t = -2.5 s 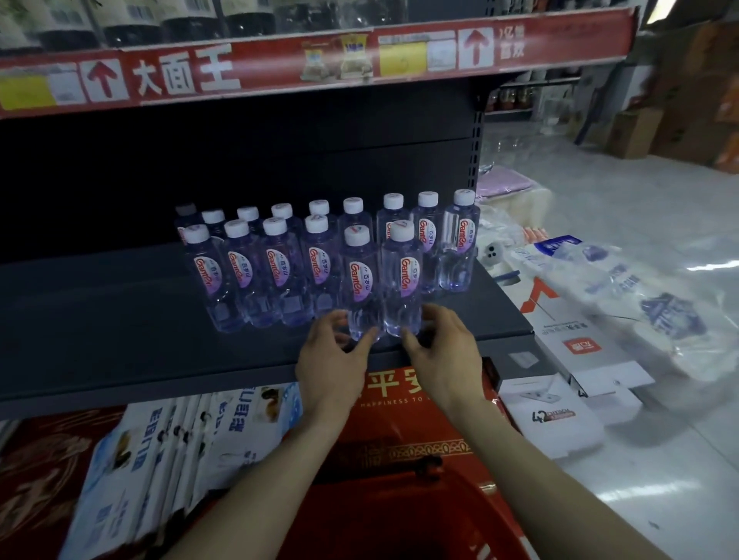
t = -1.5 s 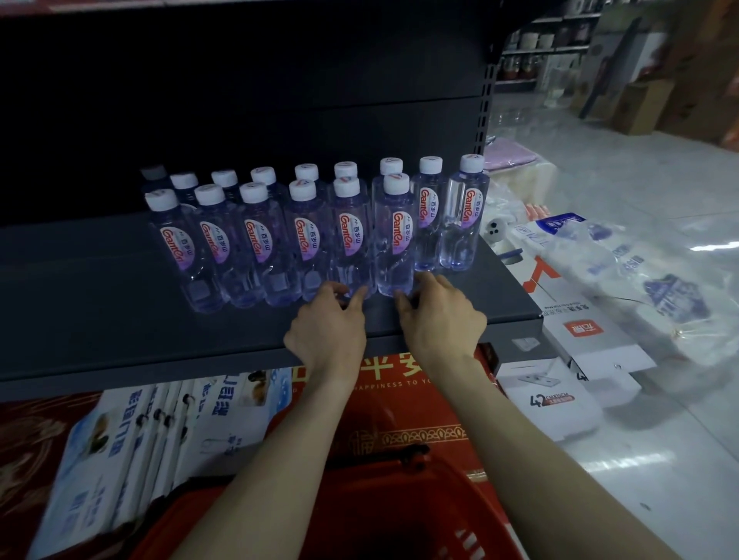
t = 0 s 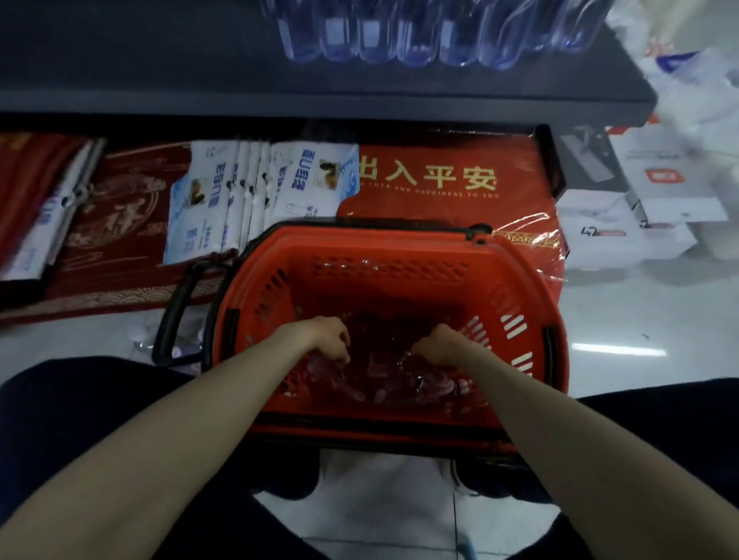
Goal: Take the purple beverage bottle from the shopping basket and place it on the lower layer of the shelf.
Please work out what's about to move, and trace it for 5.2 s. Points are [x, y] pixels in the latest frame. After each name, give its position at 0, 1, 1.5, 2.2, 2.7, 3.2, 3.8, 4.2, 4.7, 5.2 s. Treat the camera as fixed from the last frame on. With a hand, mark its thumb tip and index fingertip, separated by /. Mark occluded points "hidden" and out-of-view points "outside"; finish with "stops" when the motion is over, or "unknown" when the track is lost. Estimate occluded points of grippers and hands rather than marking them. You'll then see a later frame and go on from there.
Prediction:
purple Ganten bottle: hidden hidden [356, 349] [382, 233] [423, 79] outside outside outside outside outside
purple Ganten bottle: hidden hidden [426, 334] [454, 224] [476, 71] outside outside outside outside outside
left hand: [350, 359]/[347, 345] [333, 385]/[354, 362] [353, 365]/[354, 328] [403, 242]/[395, 222] [444, 92]/[430, 62] [571, 1]/outside [611, 15]/outside [594, 54]/[563, 22] [578, 32]/[555, 48] [575, 29]/[554, 43]

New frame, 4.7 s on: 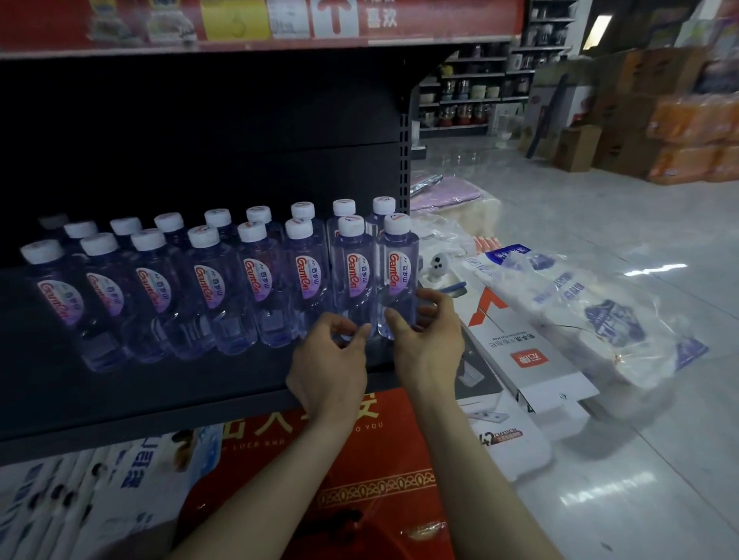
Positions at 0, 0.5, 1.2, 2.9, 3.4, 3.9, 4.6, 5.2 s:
purple Ganten bottle: hidden hidden hidden hidden hidden outside outside [97, 497]
purple Ganten bottle: hidden hidden hidden hidden hidden outside outside [176, 541]
left hand: [368, 318]/[353, 332] [364, 316]/[351, 328] [360, 317]/[351, 326] outside outside outside outside [122, 515]/[141, 494]
right hand: [388, 307]/[416, 290] [396, 312]/[412, 293] [391, 315]/[409, 300] outside outside outside outside [136, 517]/[157, 484]

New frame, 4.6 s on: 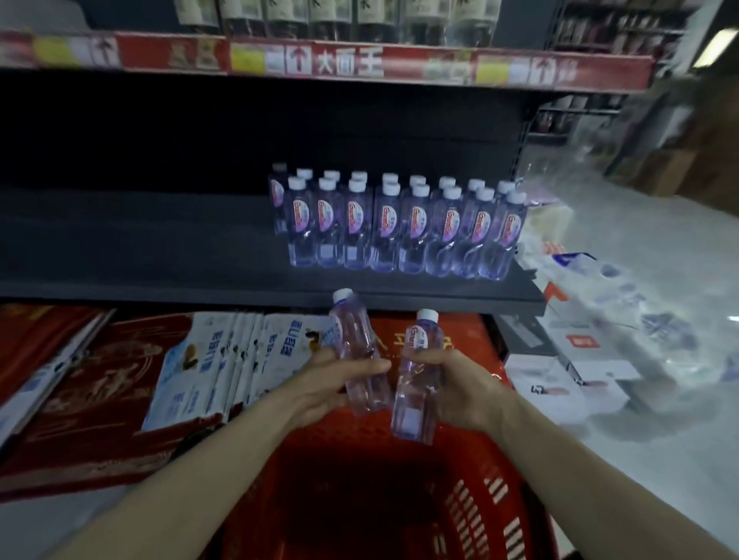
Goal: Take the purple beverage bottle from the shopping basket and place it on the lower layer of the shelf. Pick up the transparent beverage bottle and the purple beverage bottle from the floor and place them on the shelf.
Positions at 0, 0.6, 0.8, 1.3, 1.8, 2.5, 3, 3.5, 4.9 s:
purple Ganten bottle: [359, 351] [345, 308] [328, 261] [278, 218] [276, 221] [275, 225] [292, 227] [292, 224] hidden
purple Ganten bottle: [419, 376] [390, 329] [372, 285] [323, 236] [314, 233] [314, 232] [322, 228] [321, 227] hidden
left hand: [388, 372]/[383, 357] [360, 325]/[368, 318] [351, 279]/[347, 263] [307, 250]/[277, 224] [304, 249]/[271, 227] [294, 267]/[289, 246] [298, 271]/[287, 250] [301, 267]/[287, 249] [18, 516]/[24, 499]
right hand: [398, 361]/[396, 364] [382, 319]/[377, 315] [370, 280]/[365, 275] [327, 250]/[334, 226] [316, 236]/[329, 208] [319, 281]/[336, 261] [318, 268]/[345, 265] [320, 265]/[345, 262] [121, 459]/[121, 456]

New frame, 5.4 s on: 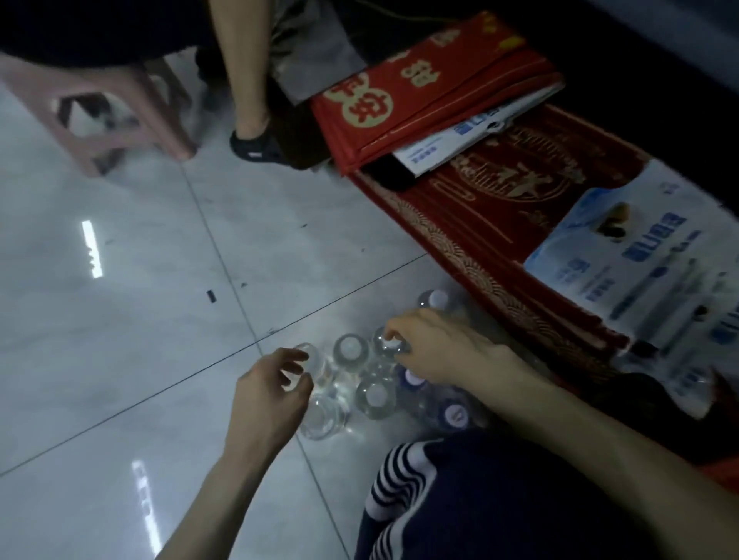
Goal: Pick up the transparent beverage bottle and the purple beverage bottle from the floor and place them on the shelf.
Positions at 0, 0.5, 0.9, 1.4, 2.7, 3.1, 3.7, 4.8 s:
clear honeysuckle water bottle: [321, 413] [317, 416] [295, 425] hidden hidden hidden hidden hidden
left hand: [308, 377]/[311, 361] [329, 430]/[320, 408] [316, 415]/[297, 401] unknown
right hand: [400, 350]/[390, 340] [383, 398]/[372, 392] [408, 386]/[400, 361] unknown

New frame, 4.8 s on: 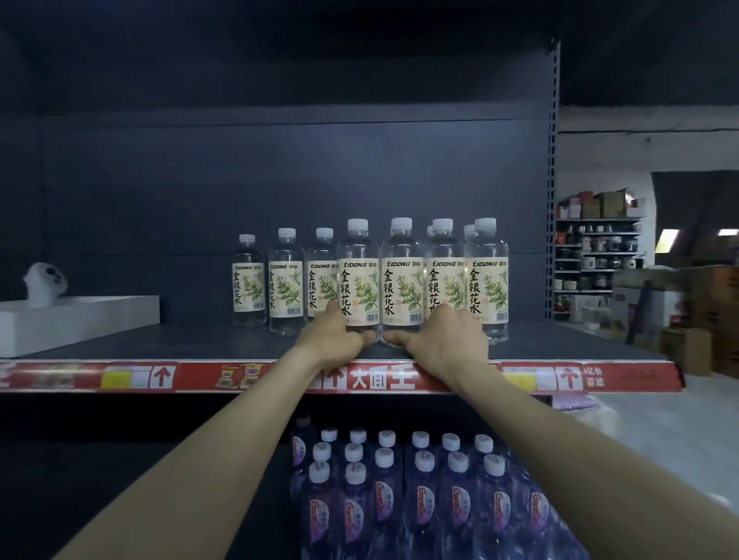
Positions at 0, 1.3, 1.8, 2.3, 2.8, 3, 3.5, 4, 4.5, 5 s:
clear honeysuckle water bottle: [359, 281] [311, 293] stops
clear honeysuckle water bottle: [402, 279] [357, 297] stops
clear honeysuckle water bottle: hidden hidden hidden hidden hidden hidden hidden outside outside [178, 279]
clear honeysuckle water bottle: outside outside outside outside hidden hidden hidden outside [113, 543] [267, 305]
left hand: [388, 330]/[347, 309] [332, 351]/[324, 312] outside unknown
right hand: [384, 329]/[432, 344] [386, 336]/[391, 350] outside outside unknown

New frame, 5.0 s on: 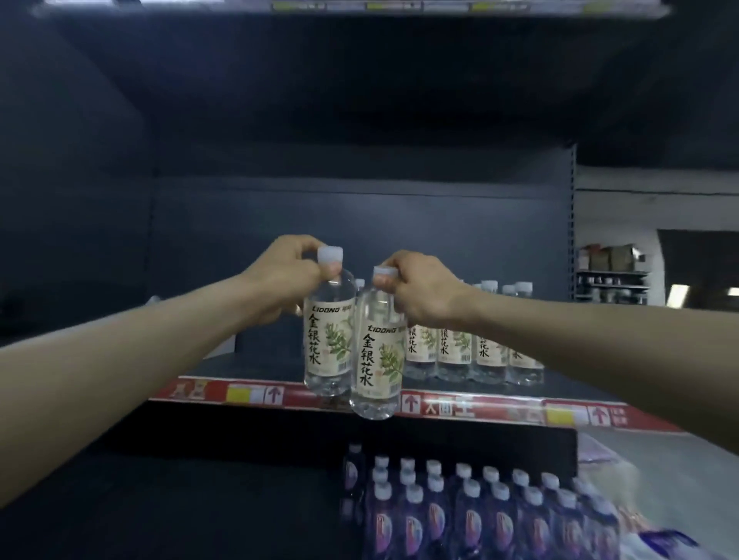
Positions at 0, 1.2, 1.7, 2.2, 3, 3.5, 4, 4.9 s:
clear honeysuckle water bottle: [330, 323] [358, 330] [359, 328] [354, 327] [353, 325] [352, 325] [346, 336] hidden
clear honeysuckle water bottle: [379, 344] [395, 332] [395, 329] [389, 329] [386, 328] [385, 327] [379, 336] hidden
left hand: [340, 263]/[339, 260] [362, 276]/[355, 275] [368, 361]/[352, 332] [365, 374]/[350, 365] [348, 357]/[323, 346] [356, 361]/[335, 365] [300, 403]/[304, 394] outside
right hand: [371, 274]/[380, 282] [404, 276]/[404, 279] [380, 368]/[405, 357] [379, 371]/[405, 375] [373, 363]/[405, 372] [384, 364]/[403, 379] [349, 397]/[352, 386] outside

